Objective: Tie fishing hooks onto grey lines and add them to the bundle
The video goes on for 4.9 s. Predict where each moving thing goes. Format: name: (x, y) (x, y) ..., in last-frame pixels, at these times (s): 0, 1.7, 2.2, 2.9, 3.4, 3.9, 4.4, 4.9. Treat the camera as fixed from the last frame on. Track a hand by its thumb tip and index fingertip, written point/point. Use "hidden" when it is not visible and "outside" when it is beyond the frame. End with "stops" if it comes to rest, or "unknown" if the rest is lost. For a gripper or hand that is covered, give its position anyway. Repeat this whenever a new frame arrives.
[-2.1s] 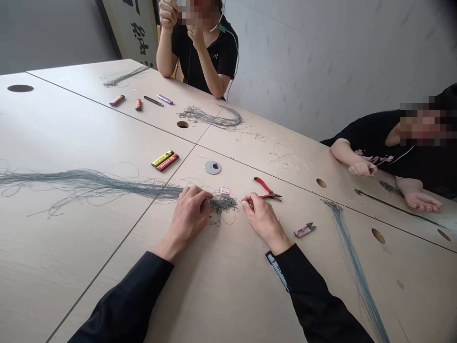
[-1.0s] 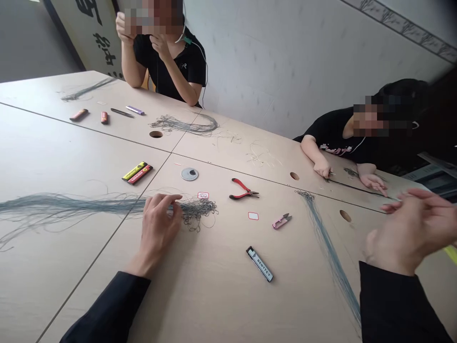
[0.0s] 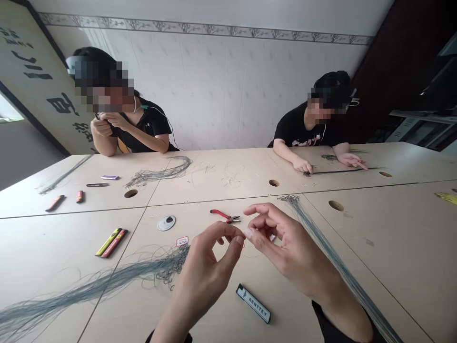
fishing hook with grey line: (245, 237) (236, 235) (232, 228) (236, 232) (239, 232) (195, 223) (131, 222) (215, 223)
pink thread snips: (271, 240) (271, 240) (271, 240) hidden hidden (270, 238) (271, 227) (272, 202)
left hand: (243, 233)/(244, 244) (233, 225)/(234, 235) (229, 221)/(231, 233) (234, 225)/(236, 236) (237, 226)/(239, 240) (190, 214)/(193, 224) (125, 222)/(130, 229) (211, 217)/(214, 229)

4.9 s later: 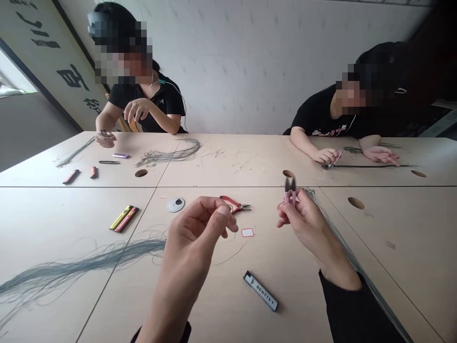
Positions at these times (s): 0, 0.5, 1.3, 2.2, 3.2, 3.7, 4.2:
fishing hook with grey line: (231, 212) (251, 223) (247, 220) (249, 223) (240, 214) (244, 215) (247, 217)
pink thread snips: (290, 193) (283, 220) (276, 217) (278, 222) (258, 219) (259, 225) (254, 225)
left hand: (227, 204)/(230, 218) (252, 216)/(251, 230) (246, 211)/(245, 225) (251, 214)/(251, 230) (240, 206)/(240, 221) (242, 207)/(243, 222) (247, 211)/(246, 229)
right hand: (281, 200)/(283, 205) (254, 220)/(253, 237) (257, 216)/(252, 223) (252, 224)/(252, 238) (257, 221)/(248, 221) (265, 213)/(251, 244) (263, 213)/(251, 249)

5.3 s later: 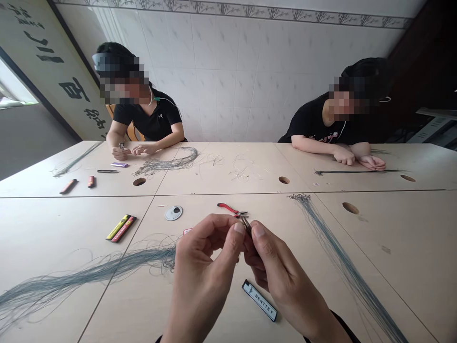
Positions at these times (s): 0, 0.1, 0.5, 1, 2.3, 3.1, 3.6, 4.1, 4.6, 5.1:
pink thread snips: (248, 230) (248, 230) (249, 229) (248, 229) (248, 229) (274, 230) (259, 231) (250, 232) stops
right hand: (251, 224)/(247, 255) (250, 223)/(247, 255) (254, 222)/(250, 254) (249, 223)/(249, 254) (247, 223)/(251, 255) (249, 226)/(254, 247) (259, 215)/(247, 243) (253, 220)/(248, 254) (251, 221)/(245, 252) (253, 220)/(249, 254)

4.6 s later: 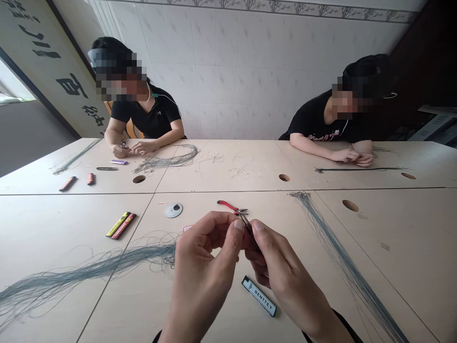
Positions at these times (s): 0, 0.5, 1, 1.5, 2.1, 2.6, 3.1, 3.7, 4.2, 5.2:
fishing hook with grey line: (243, 223) (244, 224) (243, 226) (242, 227) (243, 224) (242, 223) (243, 223) (242, 226) (227, 219) (232, 221)
pink thread snips: (249, 229) (250, 227) (262, 223) (271, 229) (252, 232) (250, 230) (248, 229) (273, 225) (272, 209) (269, 224)
left hand: (245, 221)/(249, 239) (246, 219)/(248, 235) (244, 217)/(244, 233) (242, 219)/(244, 234) (246, 218)/(247, 234) (245, 220)/(248, 234) (247, 219)/(249, 237) (243, 217)/(245, 233) (225, 214)/(227, 231) (231, 214)/(233, 229)
right hand: (252, 218)/(245, 249) (254, 217)/(249, 251) (259, 212)/(249, 240) (247, 224)/(248, 241) (253, 216)/(251, 250) (255, 218)/(247, 250) (252, 219)/(248, 252) (252, 219)/(251, 237) (268, 211)/(267, 214) (267, 231)/(264, 230)

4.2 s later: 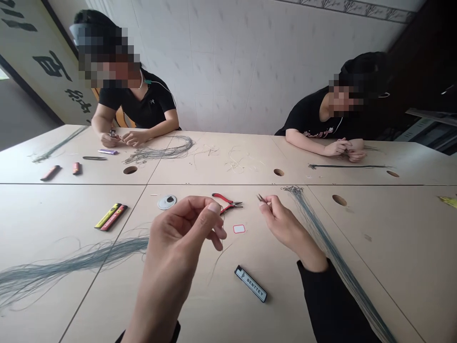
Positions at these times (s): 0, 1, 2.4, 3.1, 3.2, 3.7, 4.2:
fishing hook with grey line: (222, 210) (228, 211) (238, 219) (234, 213) (233, 212) (238, 216) (245, 218)
pink thread snips: (266, 202) (262, 217) hidden hidden hidden (285, 223) (285, 223)
black and white Bentley lighter: (251, 284) (251, 284) (271, 222) (266, 225) (261, 221) (258, 231) (258, 229)
left hand: (220, 204)/(222, 221) (226, 205)/(228, 219) (241, 210)/(240, 226) (235, 207)/(234, 220) (233, 205)/(233, 219) (238, 209)/(238, 225) (246, 211)/(247, 229)
right hand: (262, 204)/(261, 207) (260, 224)/(258, 222) (241, 218)/(239, 230) (262, 205)/(245, 222) (256, 205)/(245, 214) (252, 203)/(257, 243) (252, 207)/(256, 246)

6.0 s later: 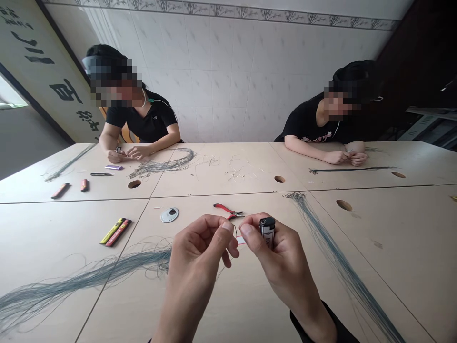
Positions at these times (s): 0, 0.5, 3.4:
fishing hook with grey line: (235, 229) (236, 229) (294, 193)
black and white Bentley lighter: (267, 235) (266, 234) outside
left hand: (233, 221)/(235, 240) (235, 224)/(237, 238) (291, 194)/(292, 194)
right hand: (243, 222)/(243, 242) (241, 227)/(236, 234) outside

